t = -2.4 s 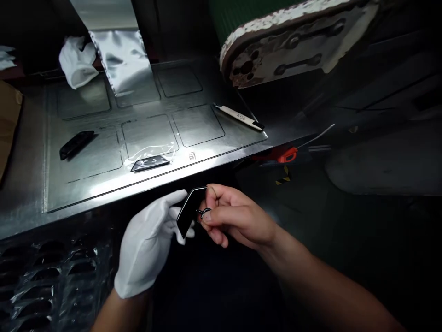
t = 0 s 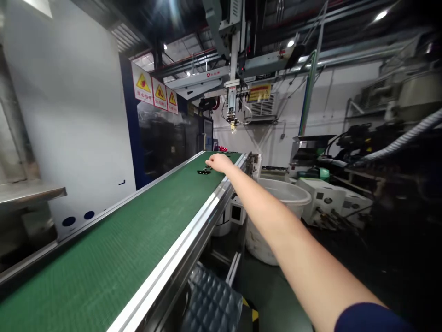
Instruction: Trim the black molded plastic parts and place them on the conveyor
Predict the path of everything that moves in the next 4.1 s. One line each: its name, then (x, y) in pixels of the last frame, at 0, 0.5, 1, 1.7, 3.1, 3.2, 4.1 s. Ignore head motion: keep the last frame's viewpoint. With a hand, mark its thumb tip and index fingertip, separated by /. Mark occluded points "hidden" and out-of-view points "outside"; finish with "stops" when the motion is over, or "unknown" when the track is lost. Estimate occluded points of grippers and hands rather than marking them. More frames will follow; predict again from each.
glossy black plastic part: (204, 172) (196, 164) hidden hidden hidden hidden hidden
right hand: (205, 164)/(208, 163) (193, 159)/(196, 159) unknown

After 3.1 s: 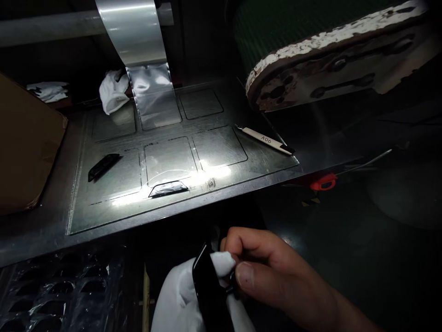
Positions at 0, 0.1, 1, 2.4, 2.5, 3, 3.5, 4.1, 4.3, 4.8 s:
glossy black plastic part: (210, 293) (209, 292) (199, 279) hidden hidden hidden outside outside outside outside
curved black plastic sprue: (233, 282) (233, 283) (216, 266) hidden hidden hidden hidden hidden hidden hidden
left hand: (212, 286)/(221, 262) (214, 279)/(222, 262) (187, 278)/(208, 246) unknown
right hand: (233, 274)/(239, 276) (234, 278)/(239, 278) (225, 282)/(210, 258) outside outside unknown

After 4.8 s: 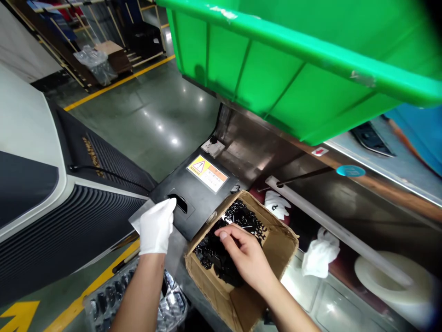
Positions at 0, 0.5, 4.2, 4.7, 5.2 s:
right hand: (221, 232)/(215, 235) (227, 233)/(220, 234) (199, 204)/(194, 202) (190, 213)/(191, 198) (184, 211)/(189, 205)

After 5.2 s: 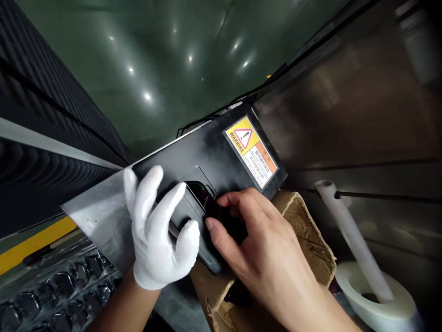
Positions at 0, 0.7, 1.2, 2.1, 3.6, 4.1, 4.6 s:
glossy black plastic part: (202, 197) (230, 312) hidden hidden hidden hidden hidden
left hand: (190, 220)/(184, 183) (186, 315)/(193, 246) unknown
right hand: (213, 220)/(221, 206) outside/(272, 319) unknown

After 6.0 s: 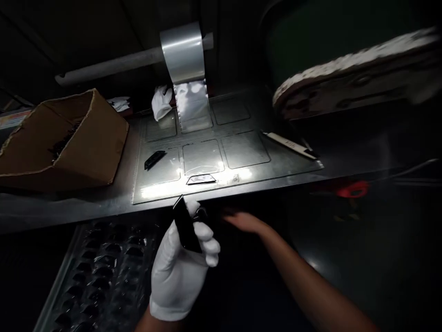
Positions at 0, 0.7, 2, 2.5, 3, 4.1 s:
glossy black plastic part: (186, 226) (211, 263) hidden hidden hidden (203, 244)
white utility knife: (290, 146) (290, 146) (290, 146) (290, 146) (256, 174) (214, 240)
curved black plastic sprue: (201, 214) (221, 255) hidden hidden hidden hidden
left hand: (178, 226)/(190, 209) (199, 259)/(220, 238) unknown

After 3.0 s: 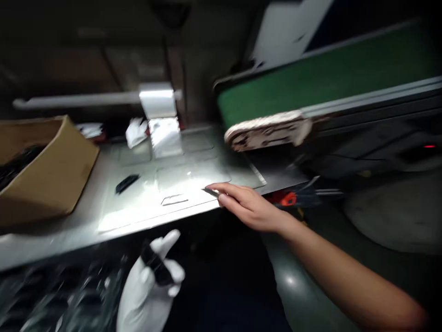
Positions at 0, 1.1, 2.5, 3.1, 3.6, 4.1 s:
glossy black plastic part: hidden (172, 258) (173, 265) (162, 262) (160, 259) (155, 255)
white utility knife: (214, 193) (183, 253) (179, 238) (176, 247) (180, 257) (181, 253)
right hand: (218, 199)/(207, 192) (190, 257)/(182, 258) (189, 237)/(178, 231) (181, 248)/(186, 253) (193, 254)/(190, 258) (191, 251)/(194, 254)

